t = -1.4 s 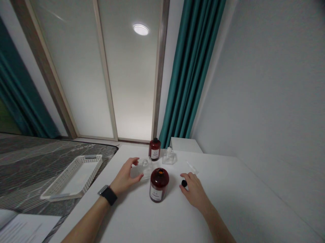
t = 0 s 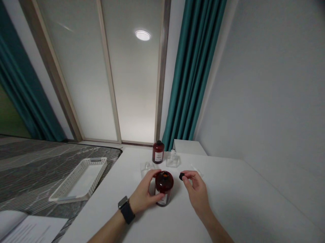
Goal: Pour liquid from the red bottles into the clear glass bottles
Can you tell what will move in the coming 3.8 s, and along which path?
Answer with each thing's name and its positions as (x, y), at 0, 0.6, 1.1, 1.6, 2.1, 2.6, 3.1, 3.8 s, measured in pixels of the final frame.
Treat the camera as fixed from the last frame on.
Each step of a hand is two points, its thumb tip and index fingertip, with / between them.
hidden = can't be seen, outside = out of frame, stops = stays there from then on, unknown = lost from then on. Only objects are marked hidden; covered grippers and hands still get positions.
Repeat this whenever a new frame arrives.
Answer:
red bottle with white label: (164, 188) (171, 186) (173, 186) (173, 186) (173, 187) (173, 188) stops
black bottle cap: (182, 176) (174, 171) (175, 172) (176, 173) (177, 173) stops
left hand: (163, 193)/(162, 171) (172, 193)/(171, 171) (175, 192)/(172, 171) (174, 193)/(171, 170) (174, 194)/(171, 170) (176, 196)/(173, 171) (178, 196)/(174, 173) (169, 172)/(172, 174)
right hand: (183, 175)/(184, 177) (177, 172)/(175, 173) (179, 176)/(175, 173) (183, 177)/(181, 169) (178, 178)/(176, 169) (179, 175)/(175, 170) (180, 174)/(176, 165) (180, 175)/(178, 164)

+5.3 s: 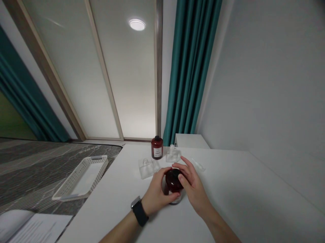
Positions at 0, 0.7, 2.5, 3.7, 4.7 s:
red bottle with white label: (174, 186) (167, 176) (126, 142) stops
red bottle with white label: (157, 148) (157, 148) (157, 148) (146, 146) (137, 143)
black bottle cap: (176, 173) (164, 161) (124, 132) stops
left hand: (176, 194)/(172, 169) (169, 181)/(162, 159) (120, 136)/(115, 131) (143, 177)/(143, 161) (145, 179)/(143, 161)
right hand: (180, 172)/(180, 157) (184, 168)/(184, 160) (170, 186)/(167, 180) (145, 147)/(141, 132) (136, 143)/(136, 130)

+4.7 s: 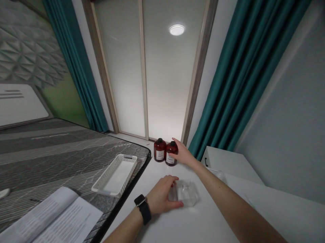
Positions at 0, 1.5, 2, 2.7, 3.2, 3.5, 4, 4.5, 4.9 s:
clear glass bottle: (184, 193) (222, 219) (239, 236) (221, 215) (224, 218) (228, 228) (237, 240) outside outside
white pump dispenser top: (269, 219) (269, 219) (267, 215) outside outside outside (267, 233) (243, 226) (239, 222)
left hand: (182, 208)/(180, 181) (204, 215)/(204, 191) (215, 231)/(216, 202) (204, 211)/(200, 187) (207, 216)/(203, 190) (211, 225)/(210, 196) (219, 240)/(219, 208) outside/(224, 214) outside/(225, 214)
right hand: (170, 154)/(171, 138) (252, 230)/(244, 212) (264, 217)/(266, 211) outside outside (267, 242)/outside (274, 236)/(268, 226) (241, 232)/(235, 208) (243, 234)/(245, 206)

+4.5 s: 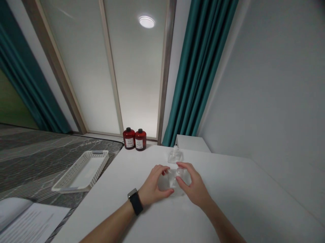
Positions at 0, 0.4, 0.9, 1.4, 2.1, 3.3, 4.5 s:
left hand: (172, 190)/(171, 170) (172, 190)/(172, 170) (170, 186)/(171, 169) (170, 188)/(171, 169) (171, 190)/(172, 170) (173, 192)/(174, 172) (177, 194)/(173, 172)
right hand: (179, 176)/(176, 164) (180, 178)/(184, 162) (186, 177)/(186, 163) (183, 181)/(184, 162) (184, 178)/(184, 164) (182, 180)/(183, 164) (180, 180)/(183, 163)

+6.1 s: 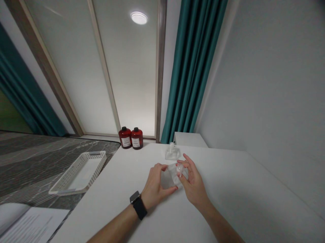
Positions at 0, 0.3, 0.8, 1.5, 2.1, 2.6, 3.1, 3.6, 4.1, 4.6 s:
clear glass bottle: (173, 177) (169, 173) (161, 162) (159, 161) (134, 156) (125, 156) (123, 154) (122, 155) stops
clear glass bottle: (173, 153) (173, 153) (173, 153) (173, 153) (165, 153) (138, 156) (133, 156) (131, 155) stops
white pump dispenser top: (180, 168) (173, 165) (161, 156) (155, 152) (134, 147) (123, 148) (122, 146) (120, 147) stops
left hand: (174, 188)/(169, 170) (169, 180)/(164, 168) (159, 170)/(153, 161) (154, 164)/(149, 157) (130, 158)/(129, 150) (117, 157)/(118, 148) (116, 150)/(118, 147) (114, 150)/(116, 147) (113, 150)/(116, 146) (111, 149)/(112, 146)
right hand: (178, 171)/(183, 155) (179, 170)/(181, 157) (171, 181)/(160, 173) (179, 167)/(178, 163) (165, 155)/(167, 146) (137, 158)/(142, 148) (133, 157)/(138, 147) (131, 155)/(136, 145) stops

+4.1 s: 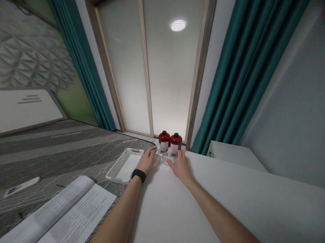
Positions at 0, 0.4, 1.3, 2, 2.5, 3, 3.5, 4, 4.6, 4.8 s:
left hand: (153, 151)/(155, 148) (152, 150)/(152, 147) (200, 178)/(204, 178) (206, 193)/(212, 196) (202, 191)/(207, 192) stops
right hand: (168, 159)/(174, 150) (169, 160)/(175, 149) (219, 188)/(215, 178) (234, 196)/(228, 188) (234, 199)/(227, 194) (229, 204)/(224, 191) (230, 204)/(226, 188) stops

